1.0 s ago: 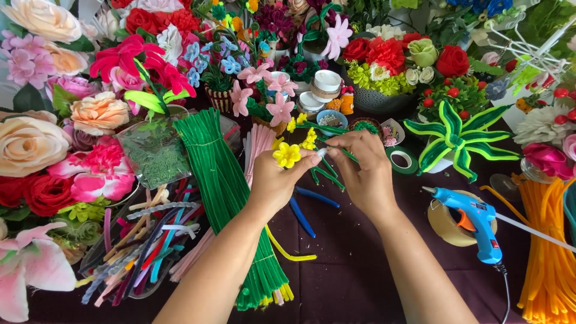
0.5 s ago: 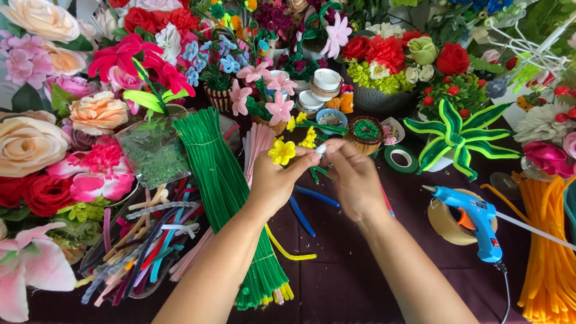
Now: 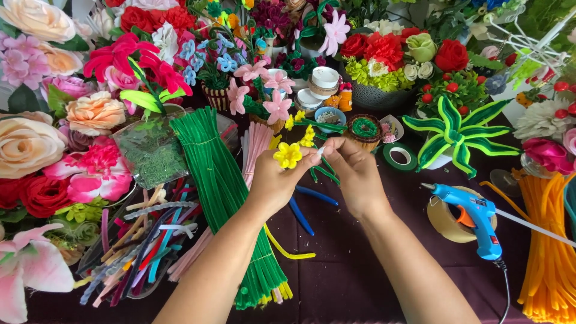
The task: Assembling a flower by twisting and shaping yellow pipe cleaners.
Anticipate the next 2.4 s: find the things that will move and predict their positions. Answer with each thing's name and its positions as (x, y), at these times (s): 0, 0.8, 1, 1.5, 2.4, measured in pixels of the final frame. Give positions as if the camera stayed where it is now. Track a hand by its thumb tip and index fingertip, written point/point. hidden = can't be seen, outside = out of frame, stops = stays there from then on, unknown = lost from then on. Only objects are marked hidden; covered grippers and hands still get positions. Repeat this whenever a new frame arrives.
yellow pipe-cleaner flower with green stem: (288, 156) (284, 156) (273, 149) (247, 142) (256, 147)
white pipe cleaner with coiled tip: (320, 152) (318, 153) (316, 143) (288, 141) (292, 147)
blue-handled pliers: (302, 199) (302, 199) (302, 199) (296, 197) (310, 167)
left hand: (318, 158)/(317, 151) (314, 157)/(315, 151) (312, 150)/(311, 145) (291, 133)/(291, 126) (295, 138)/(295, 133)
right hand: (326, 147)/(319, 152) (323, 150)/(320, 152) (327, 146)/(316, 145) (299, 216)/(311, 188) (303, 177)/(309, 150)

